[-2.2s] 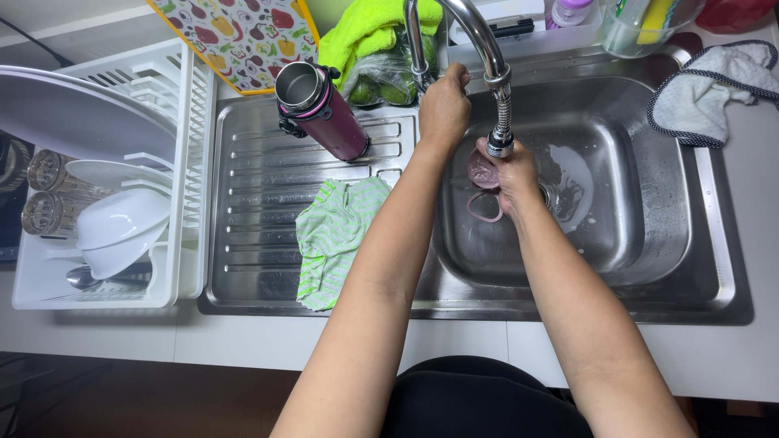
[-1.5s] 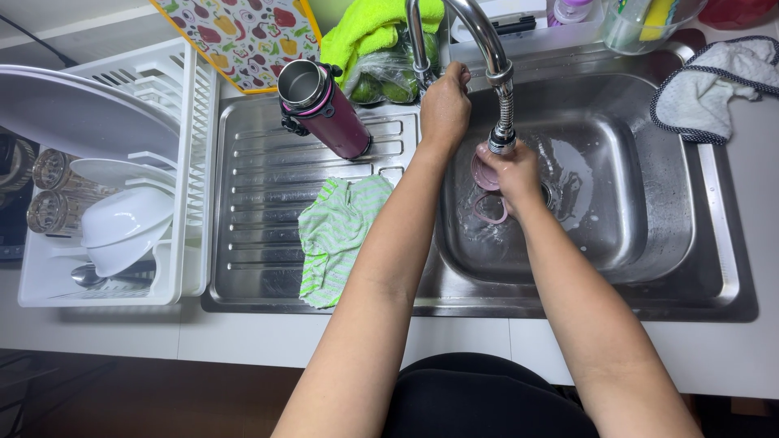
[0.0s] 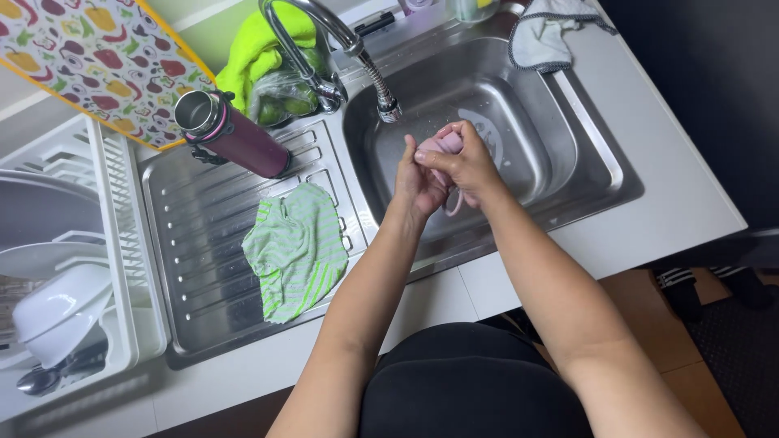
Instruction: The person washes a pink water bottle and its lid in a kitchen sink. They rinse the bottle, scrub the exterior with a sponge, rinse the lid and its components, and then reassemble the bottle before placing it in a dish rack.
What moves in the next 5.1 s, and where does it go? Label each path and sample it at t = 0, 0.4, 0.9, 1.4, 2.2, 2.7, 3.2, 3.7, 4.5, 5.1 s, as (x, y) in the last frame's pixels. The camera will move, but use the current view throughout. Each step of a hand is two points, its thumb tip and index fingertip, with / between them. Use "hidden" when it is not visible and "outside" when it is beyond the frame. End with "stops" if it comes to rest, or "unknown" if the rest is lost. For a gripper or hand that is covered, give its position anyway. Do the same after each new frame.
pink metal water bottle: (239, 137) (239, 137) (216, 142) (234, 140) (383, 197) (364, 188) (313, 195) (312, 203) (309, 201) (292, 228)
light pink bottle lid with loop handle: (439, 153) (440, 153) (387, 177) (385, 177) (458, 118) (421, 154) (394, 141) (261, 190) (312, 176) (263, 191)
left hand: (408, 135)/(448, 135) (406, 158)/(399, 156) (250, 134)/(159, 171) (259, 132)/(197, 152) (407, 210)/(349, 191) (392, 205)/(329, 185) (343, 204)/(277, 198) (339, 210)/(274, 194) (329, 221)/(246, 197) (289, 203)/(226, 160)
right hand: (419, 165)/(446, 134) (417, 169)/(441, 135) (372, 200)/(380, 159) (378, 198)/(379, 159) (432, 141)/(457, 108) (399, 166)/(418, 126) (383, 166)/(389, 133) (288, 213)/(221, 167) (314, 212)/(296, 134) (334, 162)/(311, 124)

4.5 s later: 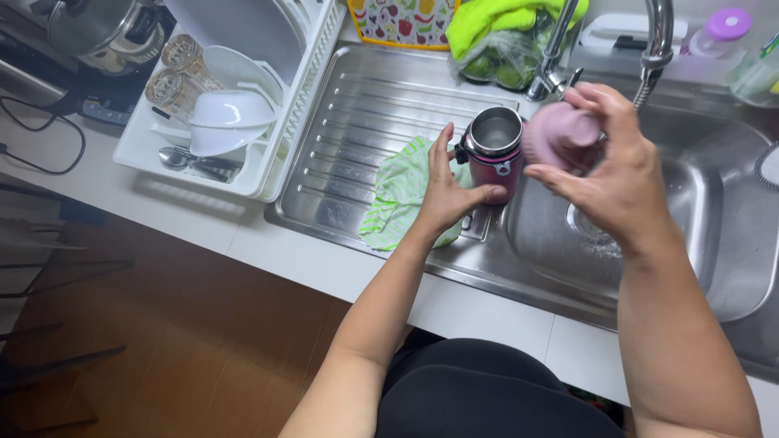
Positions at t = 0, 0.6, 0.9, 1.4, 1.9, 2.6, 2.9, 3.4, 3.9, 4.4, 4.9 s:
pink metal water bottle: (495, 161) (493, 170) (497, 171) (511, 154) (526, 158) (531, 169) (528, 165) (522, 171) (525, 188) (535, 221) (538, 234)
light pink bottle lid with loop handle: (564, 136) (497, 123) (495, 121) (491, 117) (502, 118) (499, 138) (498, 133) (502, 136) (503, 154) (513, 158) (521, 147)
left hand: (502, 188)/(449, 123) (507, 148)/(492, 77) (503, 131)/(490, 94) (508, 123)/(469, 103) (512, 138)/(525, 81) (517, 138)/(491, 111) (534, 137)/(515, 113) (519, 151)/(523, 130) (524, 177)/(523, 129) (547, 143)/(524, 139) (537, 113)/(536, 134)
right hand: (533, 168)/(585, 91) (556, 141)/(566, 95) (487, 201)/(515, 146) (487, 181)/(537, 132) (508, 188)/(550, 141) (514, 189)/(550, 145) (516, 189)/(552, 144) (507, 201)/(546, 156) (513, 217)/(547, 168) (511, 242)/(548, 182) (520, 248)/(539, 208)

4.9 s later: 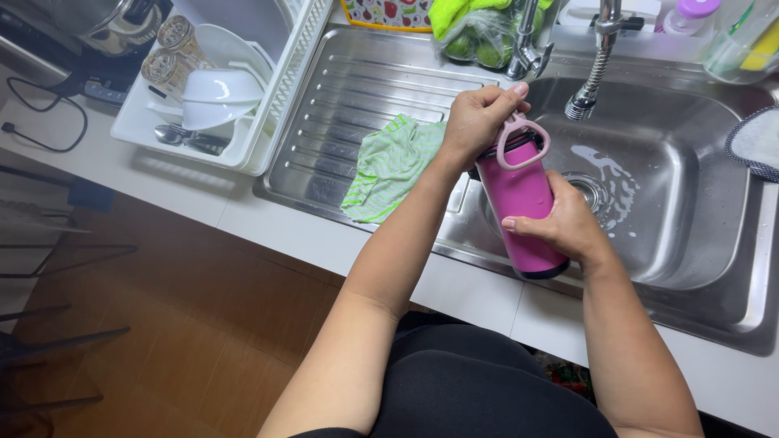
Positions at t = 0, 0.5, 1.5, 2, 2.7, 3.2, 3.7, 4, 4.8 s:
pink metal water bottle: (523, 207) (527, 216) (538, 195) (539, 195) (535, 203) (478, 196) (398, 143) (392, 132) (350, 47)
light pink bottle lid with loop handle: (508, 123) (516, 127) (523, 134) (522, 133) (518, 128) (453, 113) (355, 74) (351, 78) outside
left hand: (521, 88)/(522, 110) (530, 94)/(531, 120) (519, 133)/(527, 138) (517, 129)/(528, 134) (506, 106)/(532, 122) (464, 120)/(452, 88) (369, 101)/(362, 51) (375, 120)/(352, 52) (328, 67)/outside
right hand: (507, 223)/(526, 185) (526, 220)/(511, 191) (579, 169)/(503, 179) (580, 167)/(502, 178) (573, 174)/(503, 177) (484, 199)/(466, 185) (389, 173)/(394, 120) (383, 156)/(408, 110) (329, 72)/(342, 40)

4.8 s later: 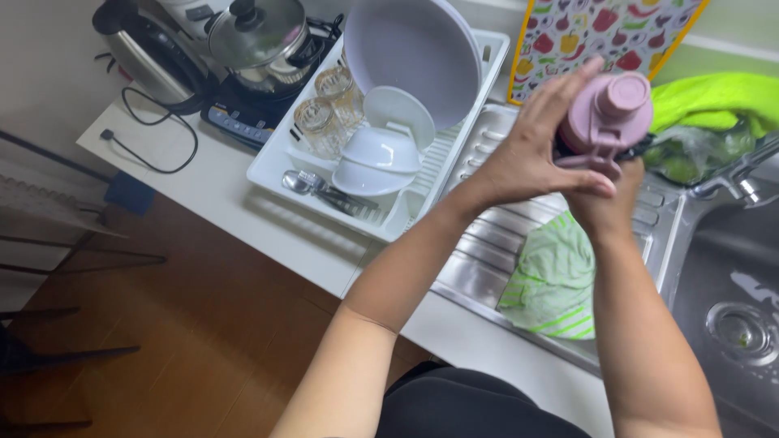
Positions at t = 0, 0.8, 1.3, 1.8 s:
pink metal water bottle: (587, 148) (513, 27) (483, 31) hidden
light pink bottle lid with loop handle: (611, 111) outside outside outside
left hand: (608, 188)/(591, 65) outside outside outside
right hand: (547, 166)/(576, 137) (492, 39)/(505, 25) (468, 48)/(488, 14) (516, 74)/(531, 56)

